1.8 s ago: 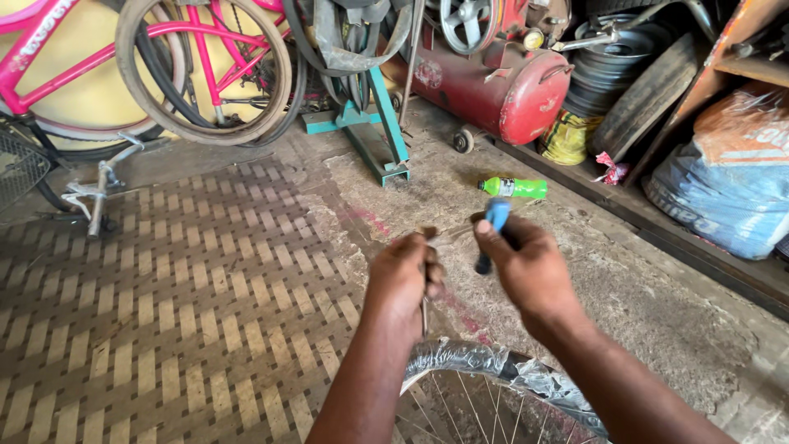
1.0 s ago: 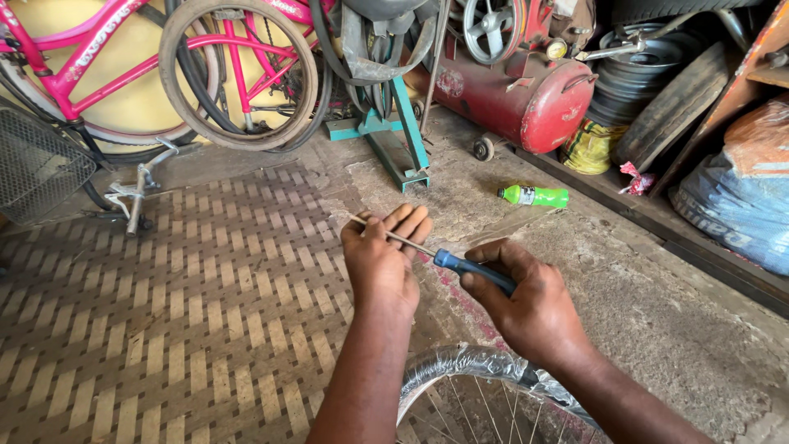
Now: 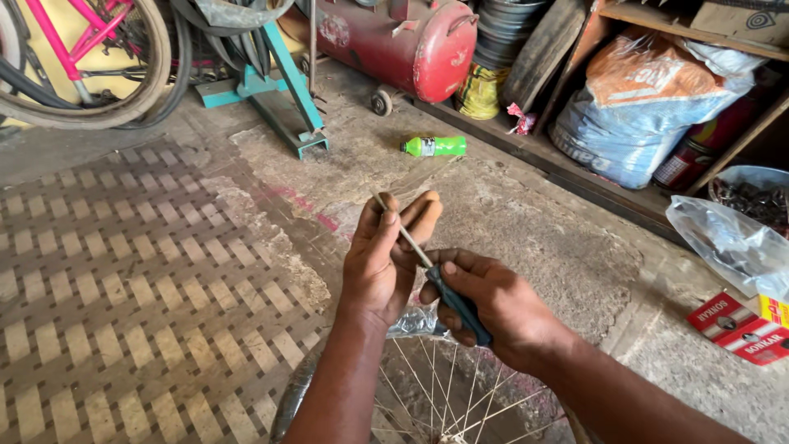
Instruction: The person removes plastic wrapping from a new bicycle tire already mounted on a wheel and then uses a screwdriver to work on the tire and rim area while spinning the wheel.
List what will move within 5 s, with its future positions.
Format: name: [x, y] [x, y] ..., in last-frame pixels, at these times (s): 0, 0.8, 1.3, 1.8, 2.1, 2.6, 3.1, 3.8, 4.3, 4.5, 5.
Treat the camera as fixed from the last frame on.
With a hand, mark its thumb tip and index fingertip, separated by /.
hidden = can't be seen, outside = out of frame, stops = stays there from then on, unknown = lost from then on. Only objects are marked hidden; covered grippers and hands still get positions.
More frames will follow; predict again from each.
blue-handled screwdriver: [436, 276] [453, 387] [413, 367] [423, 383] [423, 384] [421, 369] [380, 297] [398, 332] [386, 396] [427, 354] [529, 250]
bicycle wheel with plastic-wrapped tire: [438, 397] [446, 403] [441, 399] [438, 392] [439, 389] [436, 382] [424, 387] [423, 376] [433, 371] [431, 375] [442, 405]
left hand: [390, 213]/[394, 203] [381, 353]/[358, 314] [351, 367]/[349, 344] [353, 362]/[360, 326] [352, 362]/[360, 331] [349, 363]/[358, 327] [353, 367]/[343, 355] [363, 362]/[353, 331] [367, 359]/[356, 320] [363, 360]/[354, 326] [334, 391]/[313, 344]
right hand: [445, 269]/[429, 272] [457, 388]/[458, 389] [410, 375]/[410, 370] [418, 396]/[402, 366] [424, 405]/[416, 378] [424, 381]/[427, 367] [362, 282]/[361, 275] [376, 338]/[374, 340] [343, 379]/[373, 387] [359, 354]/[383, 370] [490, 235]/[499, 249]

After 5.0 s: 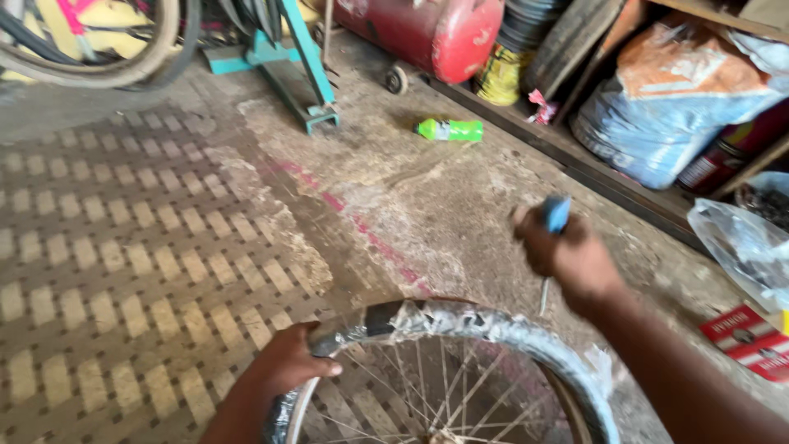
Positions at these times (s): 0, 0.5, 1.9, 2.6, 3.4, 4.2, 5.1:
blue-handled screwdriver: [552, 241] [425, 326] [462, 357] [548, 373] [533, 358] [532, 354] [568, 306]
bicycle wheel with plastic-wrapped tire: [446, 392] [481, 367] [450, 373] [471, 388] [465, 381] [464, 375] [469, 356]
left hand: [338, 371]/[318, 323] [387, 226]/[396, 254] [390, 339]/[380, 300] [373, 354]/[356, 316] [347, 355]/[346, 336] [356, 351]/[346, 336] [363, 338]/[359, 328]
right hand: [513, 223]/[519, 238] [397, 340]/[385, 297] [461, 363]/[451, 350] [550, 382]/[545, 372] [519, 351]/[528, 333] [534, 352]/[529, 362] [568, 315]/[585, 312]

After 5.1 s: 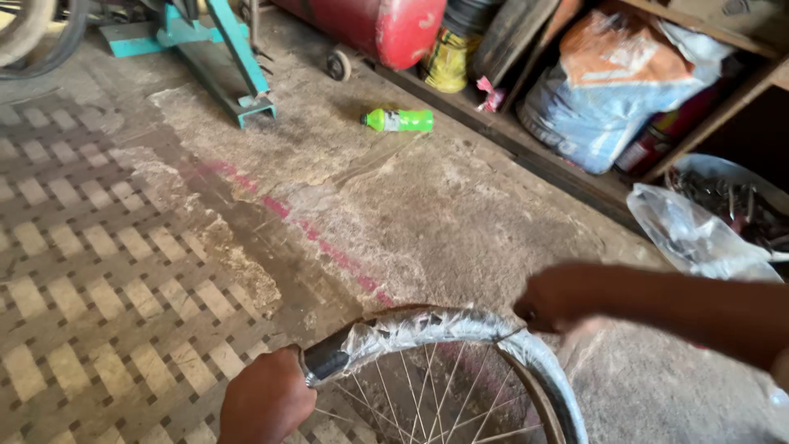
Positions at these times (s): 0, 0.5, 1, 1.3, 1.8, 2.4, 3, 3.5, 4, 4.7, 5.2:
blue-handled screwdriver: [530, 321] [503, 362] [519, 327] [530, 304] [540, 293] [638, 160] [580, 120] [648, 219] [593, 412] [473, 318] [469, 329]
bicycle wheel with plastic-wrapped tire: [429, 392] [425, 405] [432, 401] [437, 392] [431, 392] [434, 325] [425, 265] [465, 274] [425, 285] [408, 243] [395, 256]
left hand: [304, 387]/[300, 373] [336, 388]/[302, 371] [315, 381]/[306, 370] [317, 382]/[313, 369] [320, 386]/[306, 364] [319, 275]/[298, 181] [267, 203]/[160, 203] [388, 324]/[363, 323] [368, 252]/[319, 231] [355, 243]/[286, 173] [336, 197]/[262, 137]
right hand: [531, 332]/[547, 325] [505, 367]/[507, 372] [512, 354]/[519, 370] [525, 320]/[544, 309] [539, 301]/[541, 299] [629, 160]/[629, 165] [578, 138]/[571, 131] [619, 188]/[591, 162] [549, 372]/[547, 354] [473, 332]/[461, 316] [463, 345]/[456, 332]

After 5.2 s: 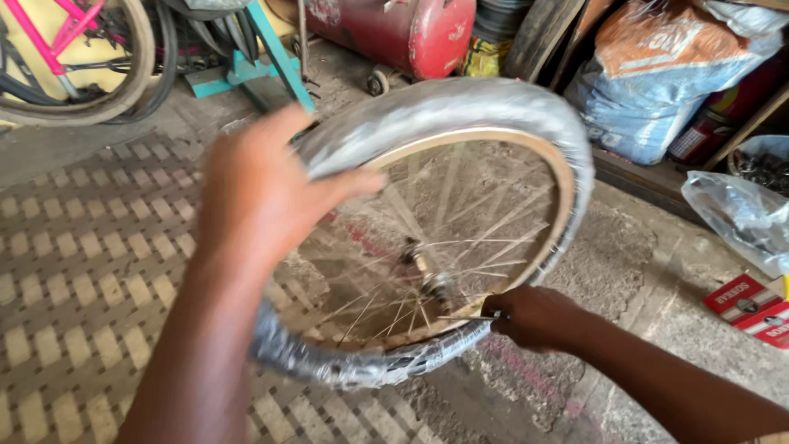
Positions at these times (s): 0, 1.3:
blue-handled screwdriver: [498, 317] [398, 298]
bicycle wheel with plastic-wrapped tire: [422, 247] [378, 243]
left hand: [368, 195]/[314, 155] [324, 270]/[269, 251]
right hand: [492, 331]/[487, 321] [392, 300]/[396, 299]

